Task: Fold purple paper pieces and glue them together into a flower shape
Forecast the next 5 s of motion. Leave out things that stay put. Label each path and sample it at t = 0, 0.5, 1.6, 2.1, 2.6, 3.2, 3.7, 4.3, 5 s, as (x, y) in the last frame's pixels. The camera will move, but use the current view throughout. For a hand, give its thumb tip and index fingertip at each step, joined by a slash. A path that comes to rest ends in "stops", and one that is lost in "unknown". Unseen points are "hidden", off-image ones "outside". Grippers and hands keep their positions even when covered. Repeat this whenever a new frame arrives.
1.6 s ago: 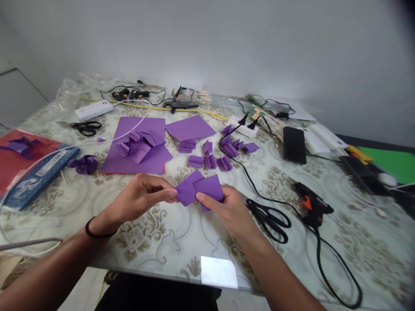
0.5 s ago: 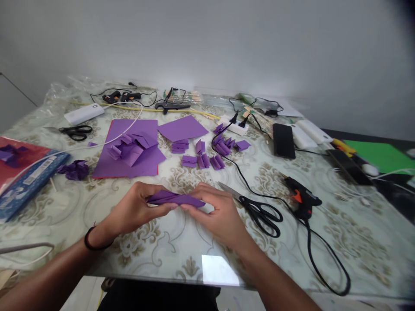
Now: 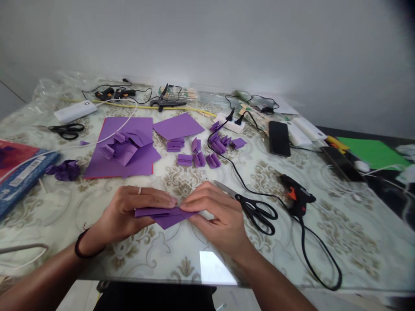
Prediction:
folded purple paper with slits: (167, 214) (164, 212) (162, 214) (166, 194) (172, 183) (171, 194) (177, 201) (178, 201) (169, 191)
right hand: (181, 207)/(181, 213) (185, 208)/(182, 212) (182, 209)/(182, 215) (185, 200)/(191, 205) (188, 190)/(191, 191) (174, 218)/(172, 204) (172, 214)/(179, 218) (176, 212)/(186, 214) (172, 209)/(185, 206)

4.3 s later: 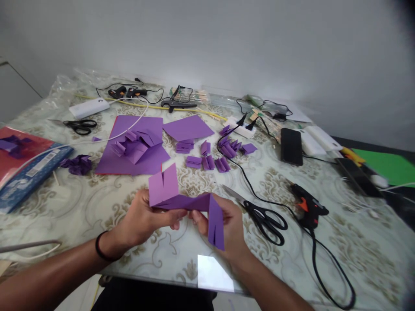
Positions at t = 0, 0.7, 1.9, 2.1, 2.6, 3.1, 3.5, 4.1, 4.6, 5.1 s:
folded purple paper with slits: (189, 202) (181, 192) (184, 197) (191, 193) (200, 187) (214, 184) (197, 192) (192, 194) (183, 186) (186, 187)
left hand: (185, 212)/(177, 221) (185, 203)/(177, 210) (180, 209)/(182, 209) (177, 203)/(171, 206) (164, 189)/(158, 190) (170, 191)/(168, 194) (186, 206)/(180, 216) (187, 209)/(182, 215) (174, 199)/(169, 204) (175, 199)/(169, 203)
right hand: (186, 213)/(196, 216) (184, 210)/(197, 208) (181, 211)/(190, 217) (190, 204)/(198, 215) (200, 198)/(207, 210) (209, 195)/(210, 203) (190, 207)/(198, 213) (188, 206)/(189, 211) (200, 199)/(207, 200) (192, 205)/(191, 203)

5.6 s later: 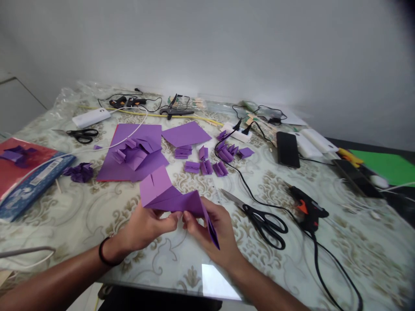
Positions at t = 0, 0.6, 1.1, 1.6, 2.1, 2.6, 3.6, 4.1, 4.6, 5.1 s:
folded purple paper with slits: (181, 201) (207, 182) (187, 204) (175, 200) (171, 235) (169, 238) (168, 227) (165, 223) (169, 205) (164, 211)
left hand: (181, 213)/(180, 206) (158, 185)/(153, 187) (176, 213)/(186, 188) (166, 201)/(169, 206) (163, 217)/(175, 220) (160, 219)/(163, 226) (162, 220)/(176, 213) (163, 223)/(162, 219) (164, 208)/(162, 209) (165, 216)/(164, 202)
right hand: (178, 215)/(187, 222) (207, 196)/(210, 207) (191, 205)/(192, 209) (197, 208)/(190, 188) (195, 208)/(180, 188) (193, 216)/(185, 215) (211, 206)/(202, 205) (202, 214)/(198, 205) (202, 208)/(203, 206) (199, 209)/(205, 207)

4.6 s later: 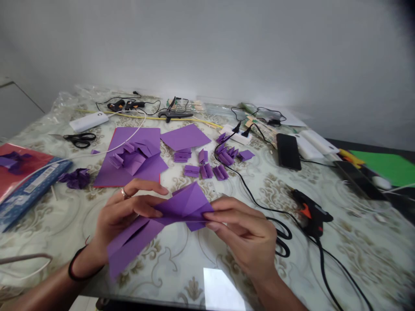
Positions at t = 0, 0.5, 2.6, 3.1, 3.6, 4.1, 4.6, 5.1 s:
folded purple paper with slits: (167, 216) (163, 221) (150, 236) (146, 241) (177, 219) (190, 206) (178, 202) (173, 207)
left hand: (162, 220)/(160, 221) (164, 226)/(163, 212) unknown
right hand: (203, 218)/(204, 217) (200, 219)/(205, 218) (188, 228)/(186, 235) (187, 230)/(189, 240) (203, 217)/(194, 204) (206, 210)/(208, 210) (204, 213)/(211, 204) (202, 216)/(206, 206)

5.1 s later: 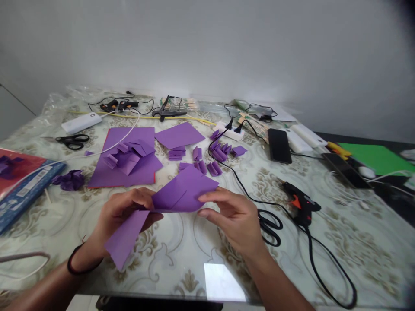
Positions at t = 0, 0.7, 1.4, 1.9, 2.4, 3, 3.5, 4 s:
folded purple paper with slits: (165, 203) (169, 202) (160, 203) (171, 225) (176, 230) (174, 196) (177, 190) (169, 191)
left hand: (160, 214)/(150, 214) (153, 214)/(144, 212) (154, 218)/(144, 210) (167, 233)/(163, 226) (166, 240)/(164, 227) (161, 206)/(164, 210) (160, 202)/(157, 196) unknown
right hand: (193, 210)/(197, 200) (189, 220)/(196, 215) (186, 222)/(194, 181) (173, 236)/(181, 230) (179, 229)/(190, 225) (201, 198)/(209, 215) (193, 202)/(204, 197) (194, 208)/(199, 201)

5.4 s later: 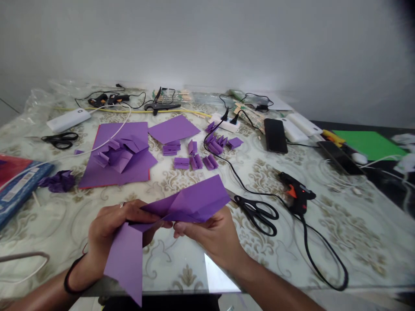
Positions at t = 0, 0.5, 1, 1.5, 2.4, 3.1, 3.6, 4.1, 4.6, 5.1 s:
folded purple paper with slits: (165, 213) (165, 209) (161, 213) (155, 222) (148, 221) (151, 208) (151, 200) (152, 201) (149, 196) (143, 190)
left hand: (157, 221)/(155, 225) (153, 244)/(166, 210) (139, 206)/(162, 189) (161, 204)/(162, 201) (154, 200)/(165, 193) (158, 211)/(155, 210) unknown
right hand: (167, 229)/(176, 227) (204, 190)/(200, 184) (178, 211)/(174, 200) (174, 217)/(168, 202) (184, 217)/(178, 215) (186, 209)/(187, 212) (181, 211)/(189, 196) (178, 213)/(176, 212) (183, 206)/(177, 218) (177, 213)/(179, 201)

